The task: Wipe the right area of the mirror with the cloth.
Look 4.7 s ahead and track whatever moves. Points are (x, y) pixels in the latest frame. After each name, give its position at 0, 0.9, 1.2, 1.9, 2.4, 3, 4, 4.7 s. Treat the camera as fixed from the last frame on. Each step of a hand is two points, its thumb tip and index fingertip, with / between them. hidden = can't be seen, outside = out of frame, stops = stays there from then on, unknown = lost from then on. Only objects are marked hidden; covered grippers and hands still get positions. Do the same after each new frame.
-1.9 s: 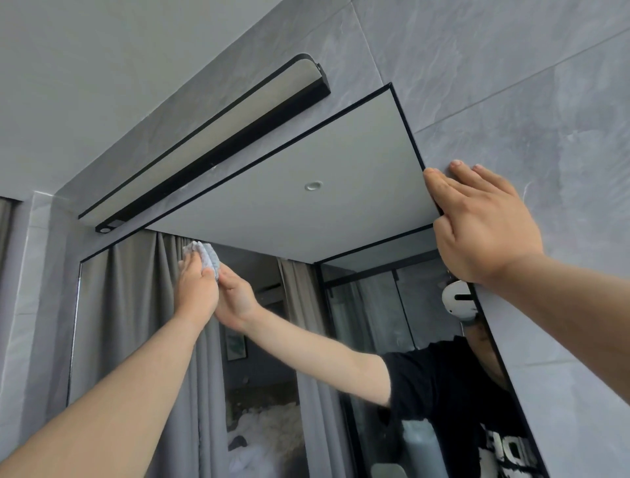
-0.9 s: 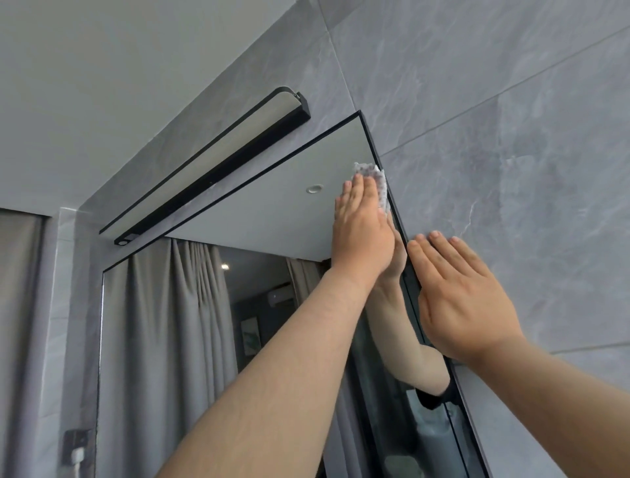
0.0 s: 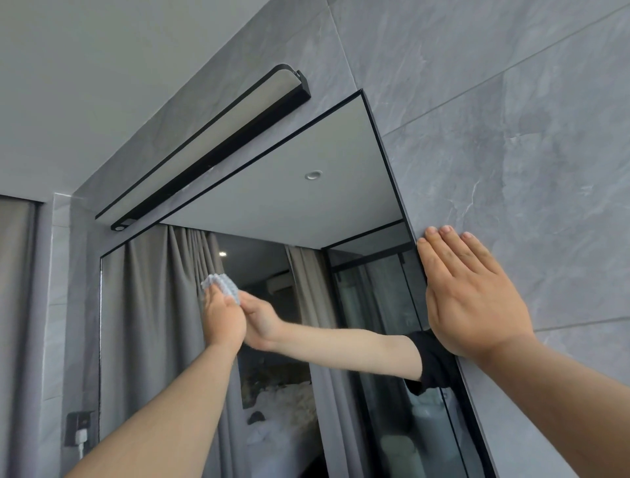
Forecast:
small white textured cloth: (222, 287) (310, 215) (361, 192) (274, 243) (246, 272) (371, 213) (422, 318) (256, 300)
left hand: (224, 297)/(208, 278) (307, 229)/(298, 202) (356, 215)/(347, 184) (272, 257)/(261, 231) (247, 286)/(234, 264) (365, 234)/(360, 203) (420, 346)/(411, 298) (262, 310)/(241, 289)
right hand: (435, 279)/(431, 242) (435, 278)/(429, 243) (436, 276)/(435, 258) (437, 277)/(434, 259) (438, 279)/(434, 258) (438, 276)/(430, 251) (465, 312)/(443, 272) (467, 315)/(448, 270)

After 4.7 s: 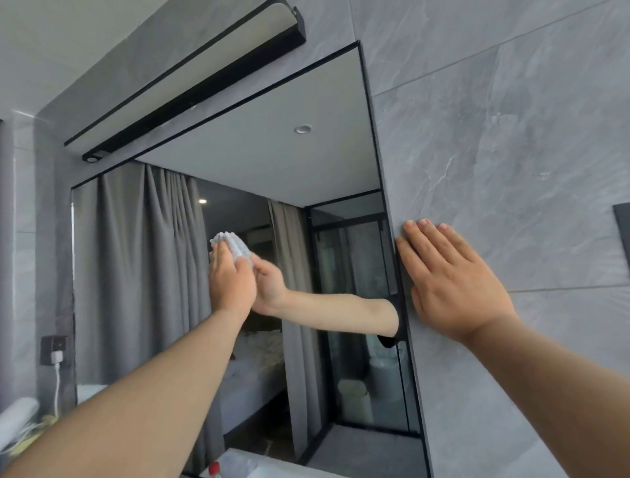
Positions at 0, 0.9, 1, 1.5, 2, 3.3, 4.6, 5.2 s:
small white textured cloth: (232, 246) (260, 238) (233, 255) (217, 285) (373, 283) (217, 258) (277, 237) (188, 368)
left hand: (238, 257)/(218, 235) (262, 250)/(249, 228) (236, 265)/(221, 246) (220, 294)/(201, 277) (372, 315)/(365, 277) (219, 267)/(203, 250) (280, 254)/(269, 227) (188, 369)/(178, 366)

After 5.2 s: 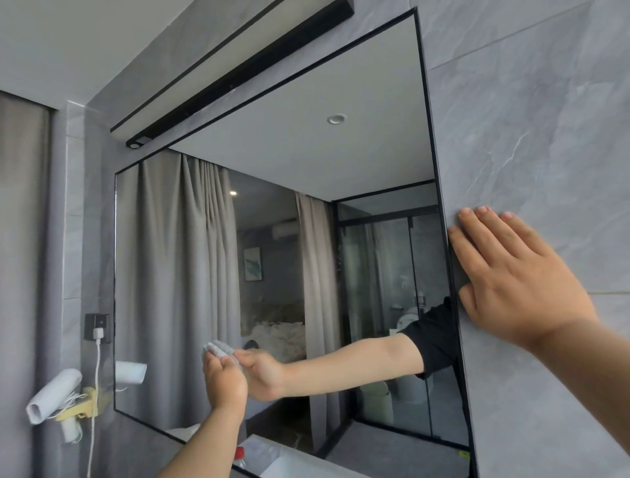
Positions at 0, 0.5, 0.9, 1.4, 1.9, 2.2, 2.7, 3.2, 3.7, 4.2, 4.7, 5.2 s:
small white textured cloth: (219, 352) (281, 243) (377, 307) (347, 287) (334, 274) (434, 311) (414, 194) (459, 463) (445, 358) outside (280, 470) outside
left hand: (220, 352)/(209, 349) (283, 254)/(269, 231) (355, 343)/(374, 300) (322, 278)/(326, 274) (341, 278)/(314, 255) (438, 341)/(427, 299) (402, 215)/(395, 175) outside/(462, 449) (430, 386)/(431, 345) outside outside/(269, 474) outside
right hand: (471, 277)/(464, 228) (471, 276)/(464, 229) (472, 275)/(465, 230) (472, 276)/(465, 231) (472, 275)/(465, 230) (473, 276)/(465, 229) (476, 282)/(468, 235) (512, 381)/(501, 318) (510, 373)/(502, 316) (508, 377)/(500, 315) stops

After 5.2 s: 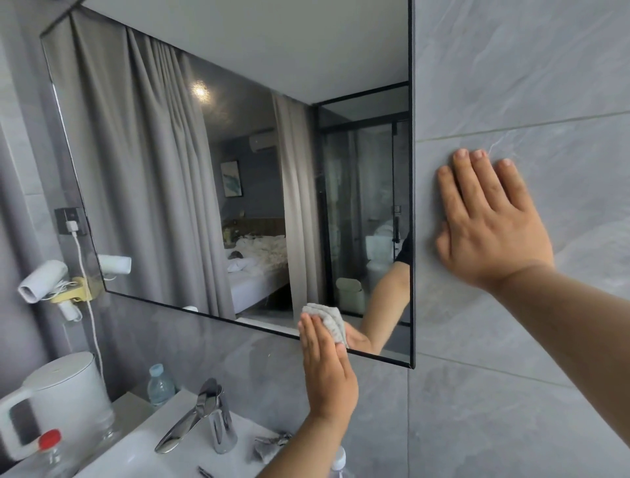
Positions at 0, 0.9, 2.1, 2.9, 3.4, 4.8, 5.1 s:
small white textured cloth: (326, 322) (363, 278) (235, 209) (323, 105) (219, 205) (377, 226) (382, 33)
left hand: (336, 338)/(312, 310) (372, 301)/(353, 269) (235, 215)/(218, 211) (318, 122)/(303, 88) (219, 214)/(199, 204) (348, 236)/(383, 210) (365, 63)/(373, 16)

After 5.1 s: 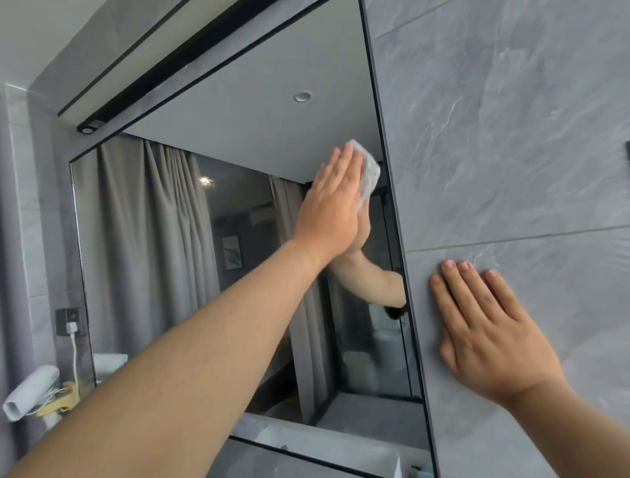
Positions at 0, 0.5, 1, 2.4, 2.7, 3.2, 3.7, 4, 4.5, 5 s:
small white textured cloth: (363, 167) (401, 342) (251, 229) (253, 216) (223, 235) (202, 194) (226, 187) (217, 188) (340, 75) (377, 199)
left hand: (351, 190)/(354, 154) (382, 366)/(402, 331) (253, 238)/(235, 219) (253, 224)/(235, 205) (223, 241)/(203, 230) (200, 203)/(193, 196) (222, 192)/(212, 177) (214, 194)/(199, 179) (334, 89)/(332, 52) (375, 220)/(374, 189)
right hand: (448, 324)/(444, 271) (449, 324)/(444, 271) (448, 323)/(444, 271) (450, 326)/(445, 273) (449, 325)/(444, 275) (445, 323)/(443, 271) (414, 238)/(419, 201) (396, 208)/(405, 170) (396, 207)/(405, 173) (416, 269)/(416, 229)

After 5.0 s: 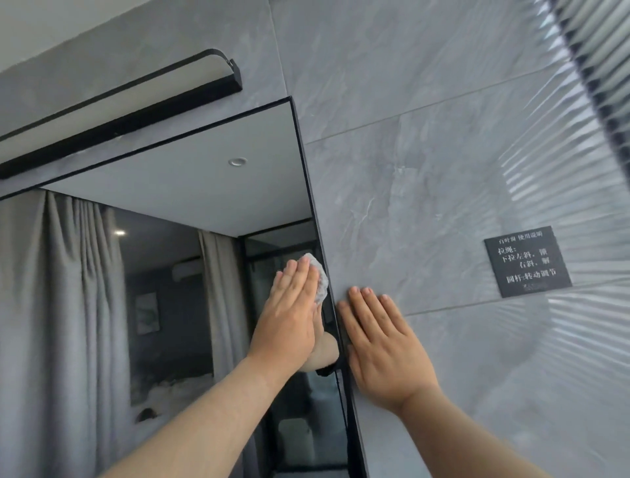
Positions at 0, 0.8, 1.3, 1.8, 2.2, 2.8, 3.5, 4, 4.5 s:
small white textured cloth: (314, 276) (329, 359) (325, 348) (341, 447) (336, 390) outside outside outside outside
left hand: (313, 296)/(311, 266) (314, 381)/(321, 345) (304, 375)/(315, 334) outside/(337, 434) (327, 429)/(326, 377) outside outside outside outside
right hand: (351, 340)/(349, 302) (355, 350)/(354, 308) (354, 360)/(355, 311) (356, 364)/(355, 312) (381, 440)/(376, 380) (368, 449)/(377, 381) stops

